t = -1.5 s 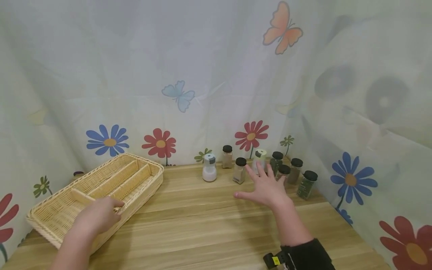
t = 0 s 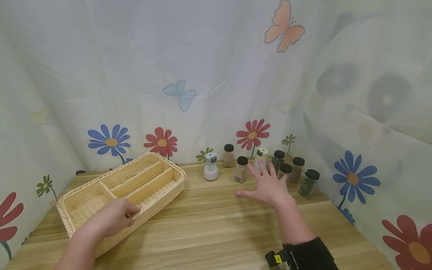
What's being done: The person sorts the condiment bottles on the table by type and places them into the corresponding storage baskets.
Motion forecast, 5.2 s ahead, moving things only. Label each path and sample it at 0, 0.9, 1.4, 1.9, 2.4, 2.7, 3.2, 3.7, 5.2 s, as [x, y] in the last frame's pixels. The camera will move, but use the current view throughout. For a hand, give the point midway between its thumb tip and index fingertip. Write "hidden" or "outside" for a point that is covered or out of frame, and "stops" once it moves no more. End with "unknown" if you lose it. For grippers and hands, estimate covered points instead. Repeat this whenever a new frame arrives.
divided wicker basket: [123, 200] [150, 201] [162, 204] [172, 208] [187, 212] [190, 213] [190, 213] [190, 213] [196, 213]
left hand: [143, 215] [156, 225] [162, 233] [167, 239] [177, 246] [179, 246] [182, 226] [157, 184] [151, 197]

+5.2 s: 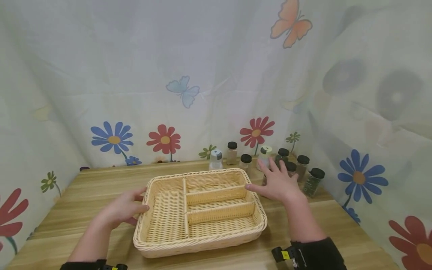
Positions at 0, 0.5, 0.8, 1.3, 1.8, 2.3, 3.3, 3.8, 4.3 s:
right hand: [255, 170] [255, 171] [253, 169] [245, 155] [232, 151] [223, 148] unknown

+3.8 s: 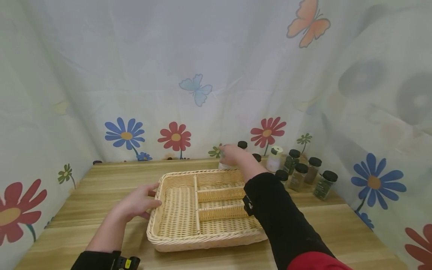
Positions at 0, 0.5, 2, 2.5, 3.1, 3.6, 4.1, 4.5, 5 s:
white shaker with blue lid: hidden [224, 161] [225, 148] [217, 146] [200, 151] [189, 160] [179, 170] [175, 176] [173, 181]

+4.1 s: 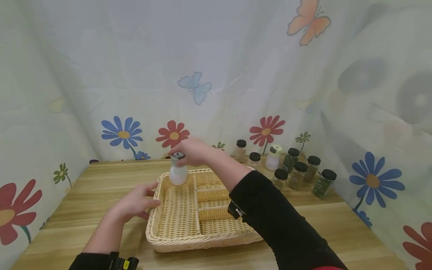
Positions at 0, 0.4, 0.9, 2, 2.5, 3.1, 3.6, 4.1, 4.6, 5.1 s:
white shaker with blue lid: [178, 170] [174, 176] [172, 181] stops
right hand: [178, 161] [173, 167] [171, 172] [171, 177] [170, 173] [190, 144] [217, 130] [244, 131] [262, 138] [271, 150]

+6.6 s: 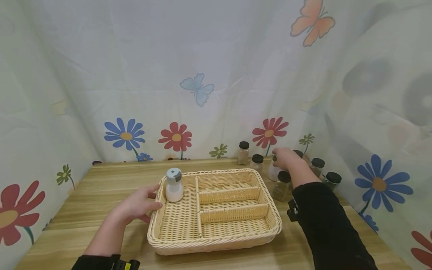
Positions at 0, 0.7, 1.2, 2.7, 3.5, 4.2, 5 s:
white shaker with green lid: [275, 168] [275, 158] [276, 149] [247, 146] [227, 154] [207, 168] [190, 181]
right hand: [274, 157] [275, 147] [275, 138] [245, 132] [225, 143] [204, 157] [186, 170]

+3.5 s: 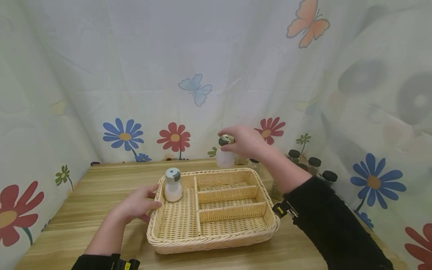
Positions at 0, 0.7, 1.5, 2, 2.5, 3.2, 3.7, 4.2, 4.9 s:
white shaker with green lid: [225, 153] [205, 166] [189, 180] [181, 186] [176, 192] [172, 199] [171, 203] stops
right hand: [223, 142] [202, 156] [185, 170] [180, 177] [176, 183] [172, 189] [171, 194] stops

